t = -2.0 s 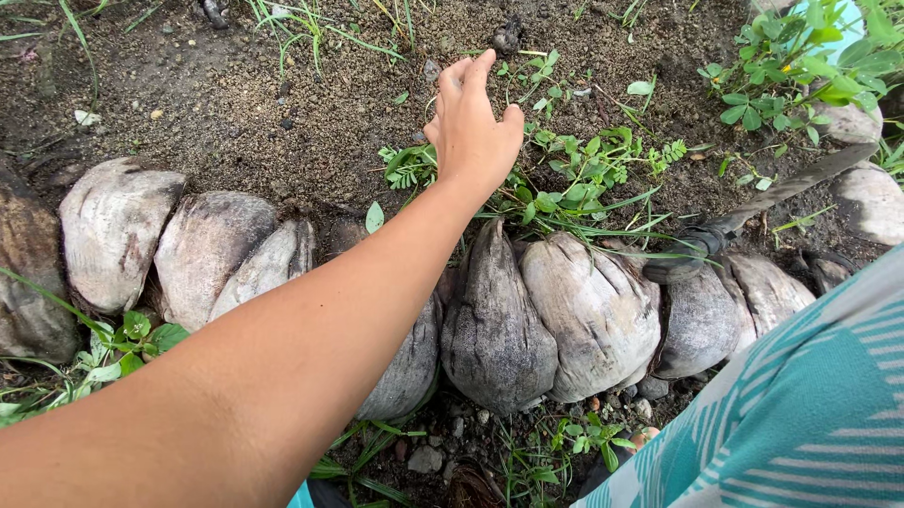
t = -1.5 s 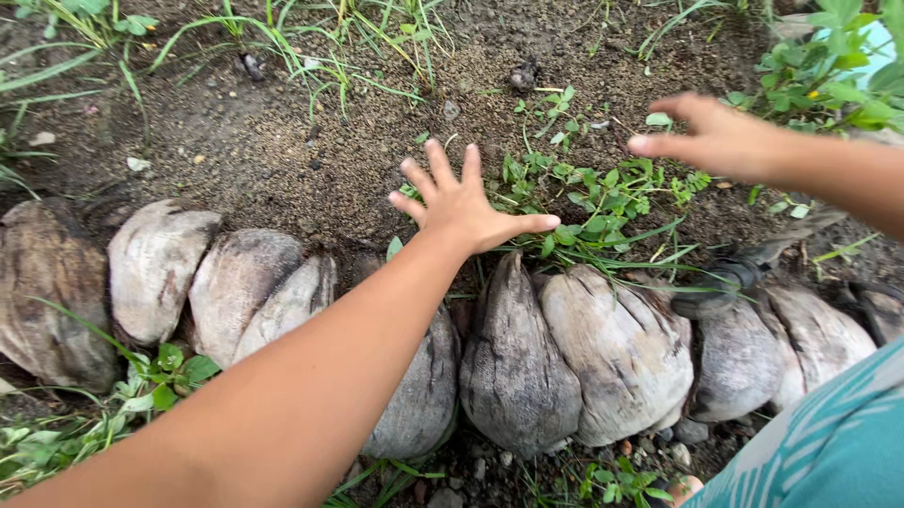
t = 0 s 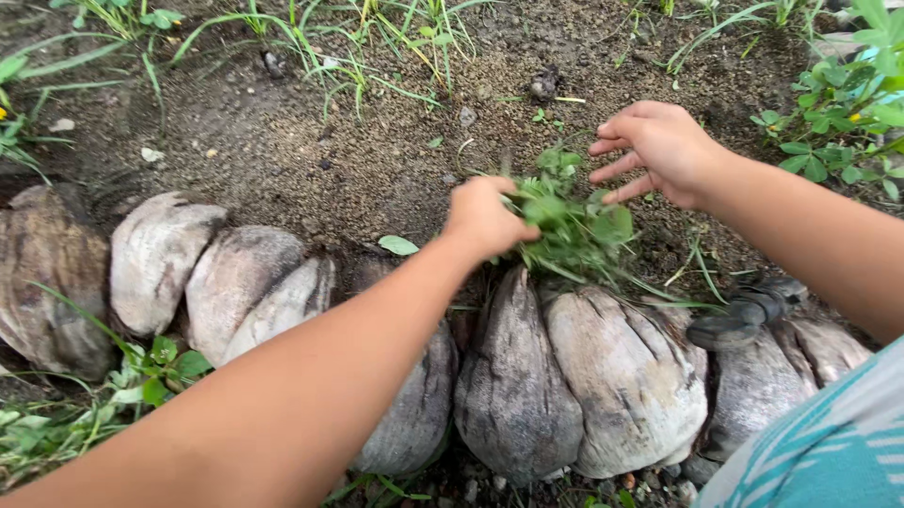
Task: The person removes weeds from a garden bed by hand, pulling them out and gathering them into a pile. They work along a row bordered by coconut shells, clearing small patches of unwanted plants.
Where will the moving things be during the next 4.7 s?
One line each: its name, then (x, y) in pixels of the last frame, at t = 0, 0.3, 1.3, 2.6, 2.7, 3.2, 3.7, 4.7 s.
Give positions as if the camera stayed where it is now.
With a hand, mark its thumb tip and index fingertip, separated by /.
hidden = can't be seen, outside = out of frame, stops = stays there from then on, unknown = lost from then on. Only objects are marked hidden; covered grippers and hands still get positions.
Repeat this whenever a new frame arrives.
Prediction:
bunch of leafy green weeds: (565, 226) (477, 97) hidden (323, 29) (317, 31) (344, 21) (368, 23) hidden
left hand: (538, 233)/(518, 195) (450, 114)/(441, 111) unknown
right hand: (605, 125)/(600, 131) (572, 209)/(554, 163) (418, 279)/(432, 240) (432, 156)/(411, 145) (444, 160)/(431, 153) (485, 208)/(480, 205) (509, 150)/(496, 138) outside

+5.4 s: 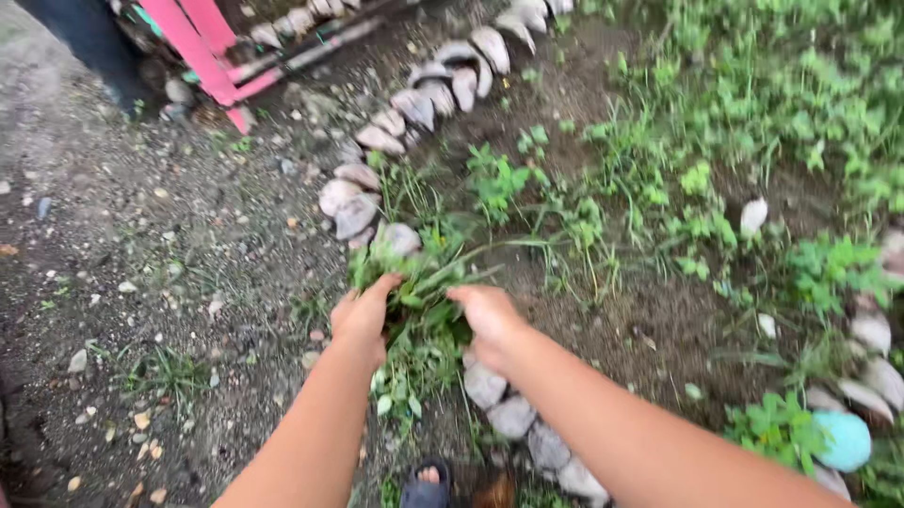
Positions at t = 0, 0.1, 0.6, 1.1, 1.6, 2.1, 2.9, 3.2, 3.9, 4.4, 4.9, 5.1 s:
bunch of leafy green weeds: (417, 289) (410, 295) (385, 371) stops
left hand: (400, 271)/(384, 279) (378, 275)/(350, 298) (333, 200)/(366, 216) (364, 158)/(395, 107) (404, 121)/(472, 171) (737, 89)/(745, 154) (884, 292)/outside (860, 445)/(808, 248) outside outside outside outside
right hand: (458, 295)/(453, 298) (447, 291)/(440, 296) (293, 178)/(296, 167) (405, 65)/(343, 125) (367, 219)/(385, 179) (879, 401)/(798, 373) outside/(869, 352) (708, 244)/(563, 234) (334, 5)/outside outside outside outside

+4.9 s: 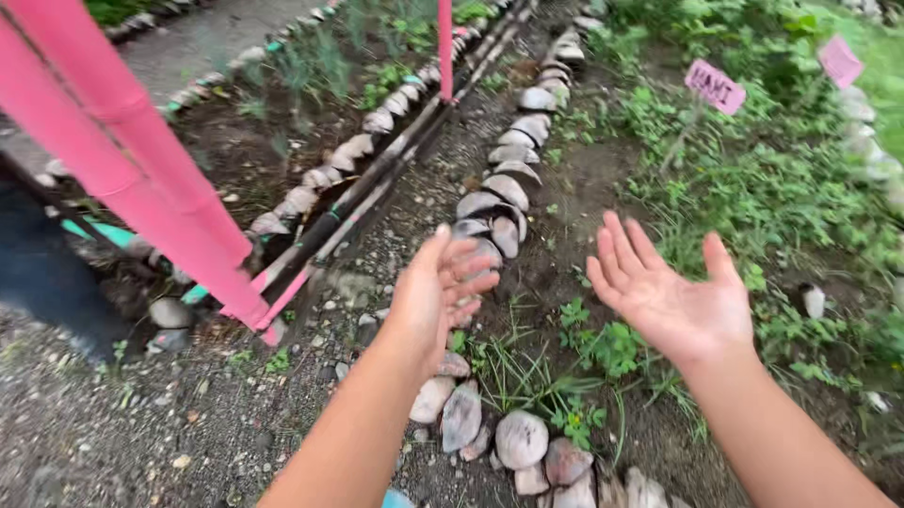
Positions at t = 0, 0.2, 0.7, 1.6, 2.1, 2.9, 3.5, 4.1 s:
small broad-leaved weed sprig: hidden hidden hidden (462, 318) (462, 318) (462, 354) (491, 330) (537, 349)
left hand: (438, 229)/(473, 242) (421, 180)/(455, 201) (455, 162)/(471, 184) (517, 162)/(523, 186) (501, 228)/(502, 245) (468, 360)/(460, 351) (502, 333)/(497, 338) (512, 347)/(517, 349)
right hand: (713, 231)/(626, 216) (656, 182)/(586, 170) (590, 181)/(550, 174) (657, 249)/(628, 240) (575, 318)/(564, 311) (510, 340)/(502, 335) (497, 345)/(495, 345) (531, 360)/(519, 355)

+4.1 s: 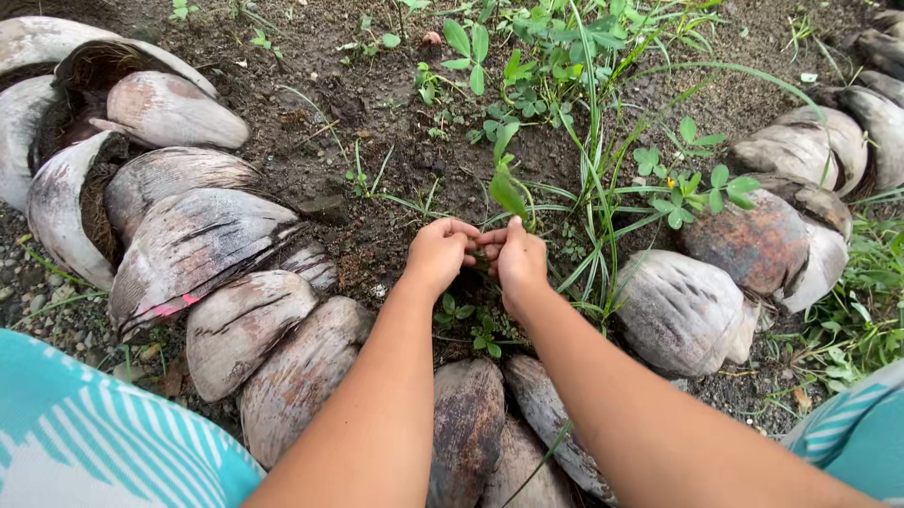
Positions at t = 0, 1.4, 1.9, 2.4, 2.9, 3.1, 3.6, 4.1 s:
small broad-leaved weed sprig: (508, 190) (834, 88) hidden hidden hidden hidden hidden hidden
long-bladed grass weed: (605, 313) (605, 313) (605, 313) (584, 308) (600, 327) (614, 341) (626, 320) (624, 290)
left hand: (465, 242)/(475, 235) (528, 245)/(525, 232) (681, 288)/(669, 283) (601, 338)/(602, 304) (593, 338)/(587, 333) (610, 328)/(590, 330) (631, 306)/(613, 309) (556, 135)/(556, 147)
right hand: (519, 220)/(488, 240) (885, 83)/outside (773, 95)/(780, 89) (773, 244)/(738, 240) (621, 329)/(616, 356) (612, 336)/(603, 350) (622, 300)/(606, 307) (647, 263)/(638, 269)

